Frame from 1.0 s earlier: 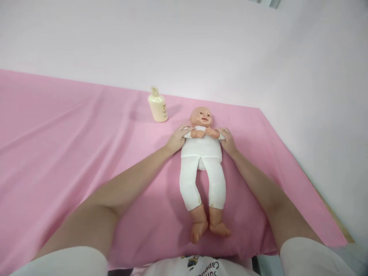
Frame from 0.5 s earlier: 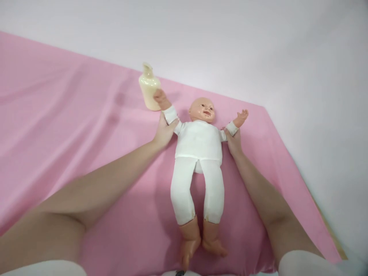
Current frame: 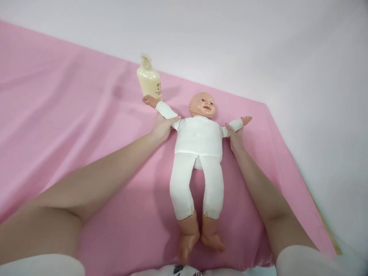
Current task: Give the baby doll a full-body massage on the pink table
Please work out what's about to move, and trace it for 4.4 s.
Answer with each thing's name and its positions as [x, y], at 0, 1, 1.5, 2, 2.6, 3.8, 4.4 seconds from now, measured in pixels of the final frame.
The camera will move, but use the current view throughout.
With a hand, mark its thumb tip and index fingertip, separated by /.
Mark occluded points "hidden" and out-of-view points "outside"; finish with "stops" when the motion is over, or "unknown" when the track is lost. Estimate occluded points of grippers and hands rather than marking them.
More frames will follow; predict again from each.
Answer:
left hand: [181, 118]/[169, 111] [183, 128]/[191, 119] [182, 117]/[173, 109] [157, 101]/[156, 101] [190, 126]/[196, 117] [173, 111]/[162, 98] [188, 123]/[194, 114]

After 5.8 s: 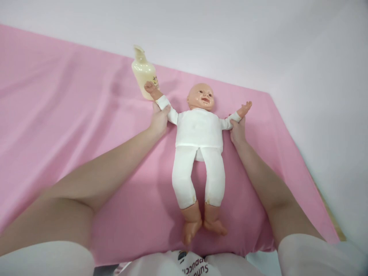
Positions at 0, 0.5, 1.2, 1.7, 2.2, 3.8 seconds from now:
left hand: [164, 102]/[164, 98] [182, 118]/[188, 109] [180, 110]/[167, 98] [183, 117]/[167, 95] [185, 116]/[184, 104] [183, 115]/[175, 101]
right hand: [230, 118]/[241, 104] [221, 123]/[216, 116] [226, 120]/[242, 106] [222, 119]/[244, 104] [223, 120]/[221, 109] [223, 117]/[235, 101]

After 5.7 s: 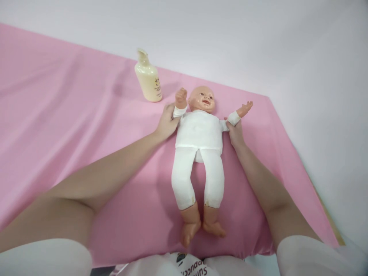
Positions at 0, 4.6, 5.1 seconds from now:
right hand: [225, 119]/[237, 105] [223, 122]/[225, 114] [224, 121]/[241, 108]

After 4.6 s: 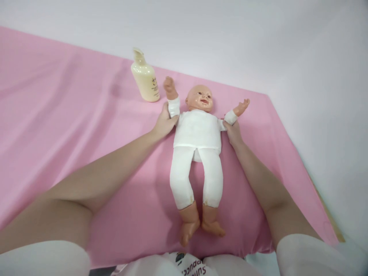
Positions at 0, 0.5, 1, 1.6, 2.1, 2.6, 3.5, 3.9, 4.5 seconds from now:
right hand: [222, 121]/[224, 113] [222, 120]/[240, 107] [219, 122]/[220, 115] [219, 121]/[221, 116] [227, 116]/[247, 110] [226, 117]/[230, 102] [229, 117]/[231, 104] [233, 115]/[244, 106] [223, 118]/[223, 107]

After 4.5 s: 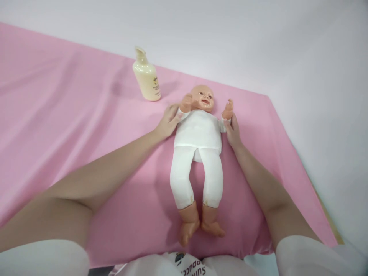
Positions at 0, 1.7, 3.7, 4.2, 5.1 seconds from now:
right hand: [224, 119]/[224, 107] [232, 116]/[238, 106] [221, 119]/[227, 107] [218, 122]/[220, 109] [226, 118]/[233, 107]

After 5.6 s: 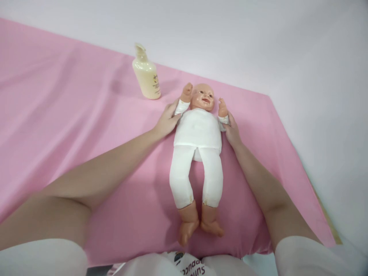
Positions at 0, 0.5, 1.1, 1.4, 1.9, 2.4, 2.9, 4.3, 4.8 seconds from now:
right hand: [220, 121]/[222, 109] [219, 121]/[221, 110] [224, 118]/[230, 110] [223, 118]/[232, 109] [218, 122]/[219, 112] [218, 121]/[223, 112] [222, 119]/[233, 104] [219, 121]/[223, 114] [220, 120]/[225, 108]

